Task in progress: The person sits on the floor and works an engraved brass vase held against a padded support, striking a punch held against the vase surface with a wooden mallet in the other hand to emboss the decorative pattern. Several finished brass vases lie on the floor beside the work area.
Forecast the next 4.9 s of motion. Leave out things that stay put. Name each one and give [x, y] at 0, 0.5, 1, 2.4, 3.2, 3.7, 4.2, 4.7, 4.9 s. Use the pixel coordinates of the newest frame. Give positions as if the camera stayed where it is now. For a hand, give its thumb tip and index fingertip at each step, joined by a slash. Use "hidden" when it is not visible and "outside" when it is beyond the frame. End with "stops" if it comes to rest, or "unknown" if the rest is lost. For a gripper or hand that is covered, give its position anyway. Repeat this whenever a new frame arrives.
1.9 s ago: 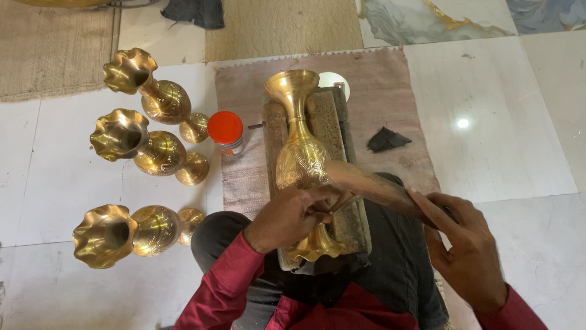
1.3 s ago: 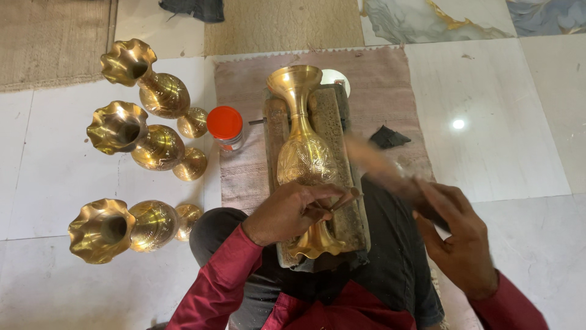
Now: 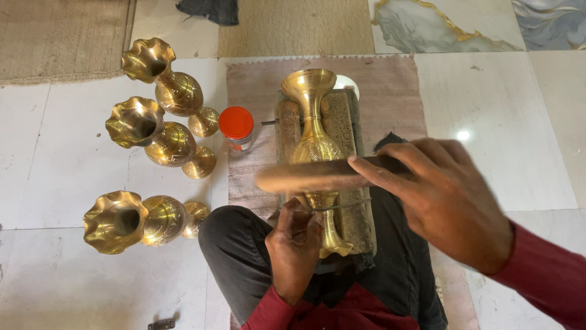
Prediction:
wooden mallet stick: [331, 175] [324, 184] [359, 168] [326, 152] [377, 179] [372, 168] [346, 166] [301, 151] [301, 158]
small metal engraving punch: [307, 209] [308, 215] [300, 208] [306, 199] [326, 203] [326, 204] [316, 201] [301, 206] [295, 204]
left hand: [315, 218]/[303, 198] [319, 221]/[307, 211] [308, 212]/[297, 206] [316, 210]/[305, 187] [322, 216]/[329, 196] [318, 216]/[331, 196] [320, 216]/[320, 199] [312, 216]/[299, 197] [310, 215]/[295, 197]
right hand: [401, 185]/[356, 162] [399, 201]/[356, 170] [420, 187]/[380, 159] [396, 178]/[357, 139] [435, 201]/[405, 171] [426, 190]/[401, 160] [408, 182]/[372, 154] [375, 167]/[327, 135] [362, 157]/[311, 141]

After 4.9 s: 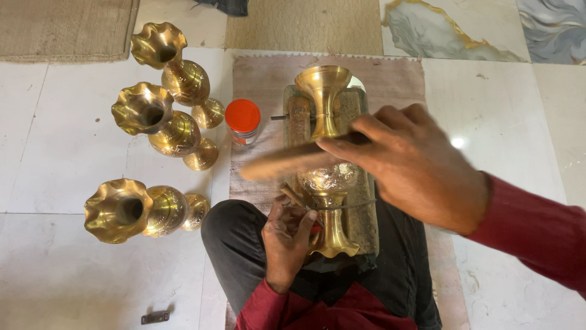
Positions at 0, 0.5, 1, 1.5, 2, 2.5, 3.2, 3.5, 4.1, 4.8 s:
wooden mallet stick: [311, 156] [319, 158] [298, 157] [332, 160] [387, 193] [409, 189] [420, 190] [386, 200] [411, 200] [410, 203]
small metal engraving punch: [299, 202] [298, 205] [296, 209] [296, 203] [338, 207] [339, 207] [342, 208] [344, 208] [347, 208] [354, 206]
left hand: [313, 214]/[299, 195] [311, 214]/[293, 196] [311, 217]/[294, 202] [309, 208]/[300, 203] [329, 220]/[348, 200] [331, 218]/[347, 206] [327, 221]/[350, 197] [334, 225]/[352, 201] [335, 223]/[354, 200] [345, 221]/[365, 198]
right hand: [373, 158]/[323, 140] [353, 168]/[310, 146] [365, 174]/[317, 143] [395, 180]/[357, 150] [411, 224]/[406, 188] [425, 217]/[429, 180] [426, 225]/[424, 189] [420, 235]/[408, 197] [423, 232]/[428, 195] [419, 237]/[425, 200]

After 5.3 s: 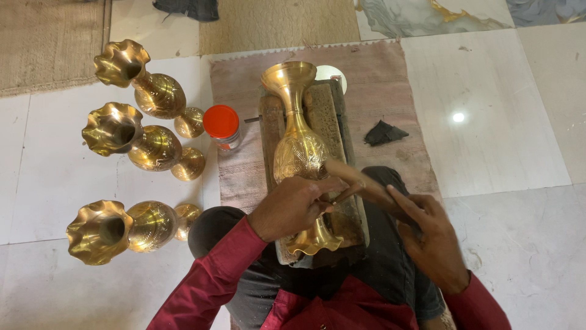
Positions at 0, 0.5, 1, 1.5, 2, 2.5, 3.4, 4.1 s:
wooden mallet stick: [375, 193] [387, 189] [381, 199] [405, 185] [390, 196] [379, 191] [341, 138] [327, 175]
small metal engraving punch: [342, 196] [343, 196] [347, 196] [347, 195] [349, 199] [319, 185] [313, 198] [312, 205]
left hand: [333, 205]/[350, 183] [327, 204]/[350, 186] [334, 210]/[349, 190] [333, 212]/[347, 188] [336, 212]/[350, 192] [320, 203]/[320, 180] [315, 209]/[308, 183] [315, 212]/[312, 188]
right hand: [402, 225]/[391, 189] [405, 223]/[404, 187] [394, 231]/[393, 192] [404, 222]/[410, 187] [404, 229]/[405, 193] [395, 224]/[394, 184] [362, 165]/[364, 155] [365, 170]/[351, 153]

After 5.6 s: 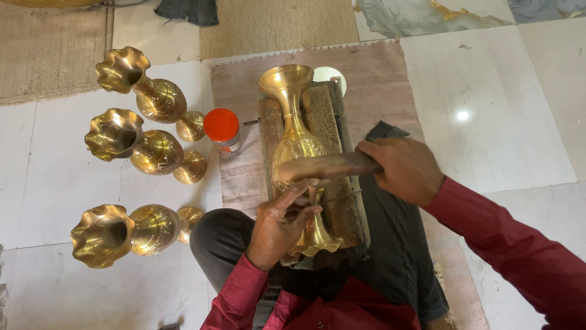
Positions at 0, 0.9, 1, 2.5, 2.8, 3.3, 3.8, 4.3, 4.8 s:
wooden mallet stick: [333, 166] [328, 166] [356, 122] [299, 119] [297, 129] [300, 150] [310, 165] [317, 162] [333, 157]
small metal engraving punch: [313, 195] [316, 195] [317, 195] [296, 203] stops
left hand: [314, 211]/[311, 181] [320, 210]/[315, 179] [321, 209]/[316, 176] [308, 212]/[292, 193] [308, 214]/[295, 191] [310, 212]/[299, 195] [311, 212]/[299, 190] [311, 212]/[302, 187] [302, 208]/[293, 188]
right hand: [374, 170]/[361, 148] [360, 170]/[351, 147] [353, 163]/[352, 155] [330, 158]/[327, 148] [329, 157]/[322, 132] [342, 156]/[326, 136] [361, 156]/[336, 142] [367, 156]/[340, 139] [375, 166]/[363, 145]

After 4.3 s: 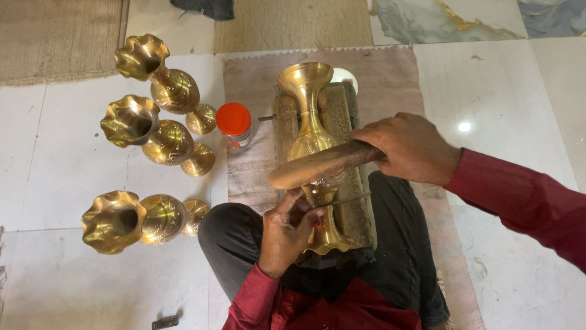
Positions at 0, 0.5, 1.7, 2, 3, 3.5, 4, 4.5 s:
wooden mallet stick: [328, 162] [344, 158] [325, 144] [339, 120] [333, 158] [369, 177] [369, 195] [411, 207]
small metal engraving punch: [310, 199] [306, 199] [310, 194] [312, 194] [312, 195] [333, 195] [365, 206] [368, 209]
left hand: [319, 212]/[311, 186] [310, 207]/[302, 187] [318, 208]/[309, 184] [317, 209]/[307, 178] [315, 210]/[311, 181] [330, 209]/[339, 180] [347, 219]/[372, 197] [347, 221]/[368, 206]
right hand: [378, 160]/[352, 141] [385, 170]/[375, 148] [356, 160]/[345, 137] [360, 157]/[351, 145] [385, 162]/[371, 141] [376, 212]/[384, 182] [378, 234]/[386, 194] [396, 240]/[409, 212]

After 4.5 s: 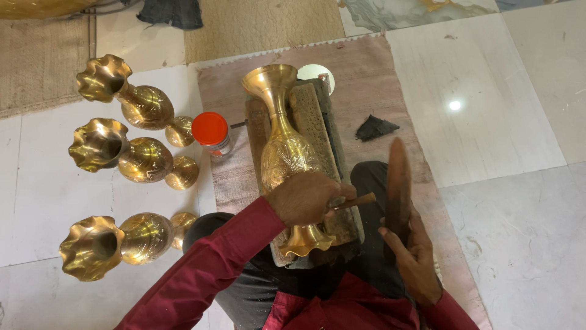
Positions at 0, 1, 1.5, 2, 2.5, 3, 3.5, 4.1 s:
wooden mallet stick: [397, 194] [386, 193] [364, 190] [414, 180] [410, 172] [376, 183] [356, 178] [355, 168]
small metal engraving punch: [353, 203] [346, 194] [341, 200] [337, 200] [332, 199] [323, 200] [308, 191] [317, 189]
left hand: [334, 216]/[353, 199] [328, 209]/[350, 186] [324, 214]/[343, 193] [321, 211]/[339, 193] [322, 215]/[334, 192] [308, 215]/[325, 193] [314, 211]/[312, 188] [320, 212]/[317, 179]
right hand: [386, 229]/[396, 200] [390, 222]/[396, 185] [382, 224]/[379, 185] [407, 215]/[416, 176] [407, 208]/[409, 180] [401, 208]/[390, 175] [379, 209]/[376, 170] [387, 190]/[370, 156]

